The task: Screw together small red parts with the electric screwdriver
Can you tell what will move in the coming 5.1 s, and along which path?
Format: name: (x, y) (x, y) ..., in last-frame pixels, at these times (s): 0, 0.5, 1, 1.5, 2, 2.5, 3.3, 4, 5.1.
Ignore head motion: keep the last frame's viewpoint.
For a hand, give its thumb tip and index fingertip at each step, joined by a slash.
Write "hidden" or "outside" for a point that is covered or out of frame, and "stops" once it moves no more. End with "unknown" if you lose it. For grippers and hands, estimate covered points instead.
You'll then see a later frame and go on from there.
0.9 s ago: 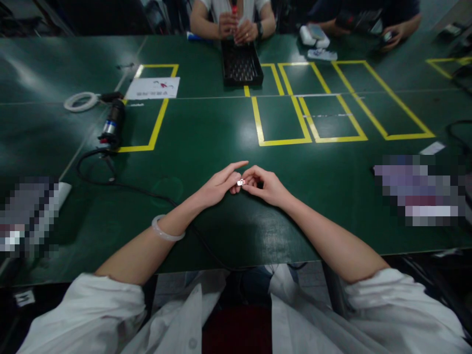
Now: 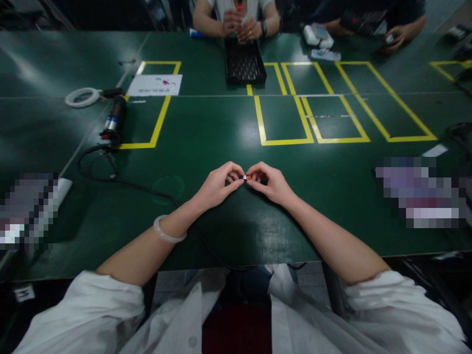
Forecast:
black and blue electric screwdriver: (114, 121) (114, 121) (114, 121) (114, 121) (118, 123) (121, 123) (235, 156) (242, 159) (227, 151)
left hand: (244, 181)/(243, 177) (245, 182)/(245, 178) (244, 180)/(244, 177) (231, 169)/(233, 164) unknown

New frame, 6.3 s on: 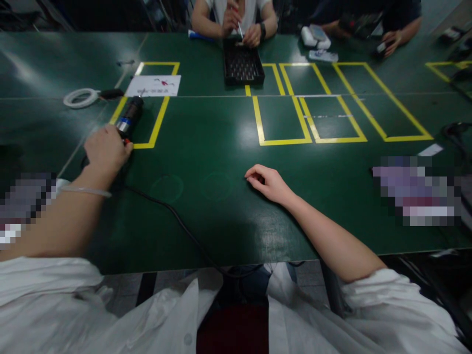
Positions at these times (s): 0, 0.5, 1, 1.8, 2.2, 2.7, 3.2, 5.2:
small red part with metal clip: hidden hidden (234, 158) (245, 177) stops
left hand: (136, 144)/(114, 133) (123, 137)/(113, 136) (231, 163)/(236, 160) (244, 182)/(245, 171) (243, 183)/(244, 180) stops

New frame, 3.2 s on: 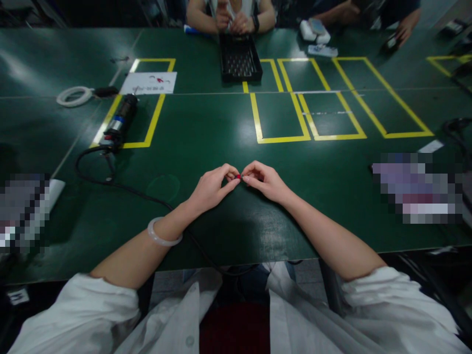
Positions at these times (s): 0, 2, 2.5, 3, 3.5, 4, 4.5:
black and blue electric screwdriver: (119, 122) hidden hidden (179, 135) (235, 154) (237, 156) (240, 155)

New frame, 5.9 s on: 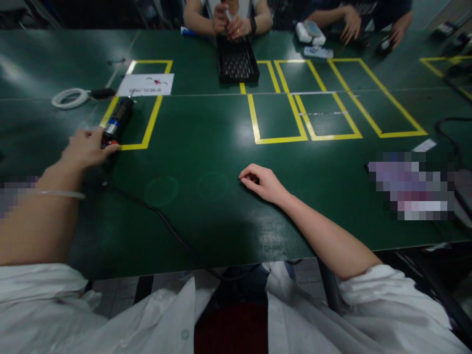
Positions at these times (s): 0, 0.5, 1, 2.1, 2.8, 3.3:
small red part with metal clip: hidden hidden (231, 169) (237, 176) stops
left hand: (127, 141)/(109, 133) (113, 134)/(100, 137) (232, 166)/(236, 156) (237, 181)/(237, 173) (237, 180)/(236, 174) (235, 176)/(237, 174)

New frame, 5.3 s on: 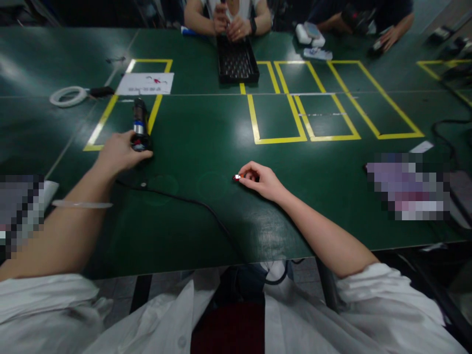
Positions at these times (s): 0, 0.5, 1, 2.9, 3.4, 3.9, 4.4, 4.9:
black and blue electric screwdriver: (139, 125) (214, 148) (228, 156) hidden (111, 122) (110, 118) (111, 125) (111, 125)
left hand: (155, 152)/(142, 140) (222, 180)/(215, 154) (232, 190)/(231, 163) unknown

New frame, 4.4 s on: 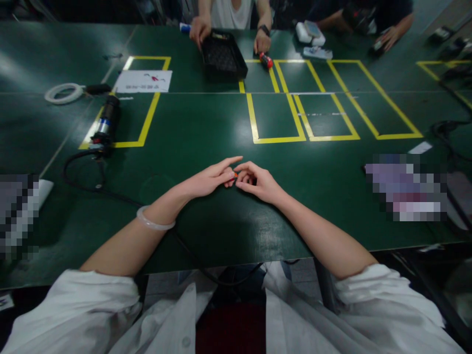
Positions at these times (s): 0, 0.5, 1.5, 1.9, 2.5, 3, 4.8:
black and blue electric screwdriver: (106, 124) (106, 124) (106, 124) (106, 124) (106, 124) (106, 124) (135, 131)
left hand: (237, 173)/(242, 158) (237, 180)/(237, 172) (240, 180)/(238, 176) (238, 178)/(236, 174) (239, 178)/(236, 174) (238, 177)/(237, 178) (156, 159)/(141, 146)
right hand: (237, 184)/(236, 175) (239, 181)/(241, 175) (239, 176)/(241, 175) (237, 181)/(241, 175) (239, 175)/(240, 173) (240, 172)/(242, 174) (237, 179)/(239, 174)

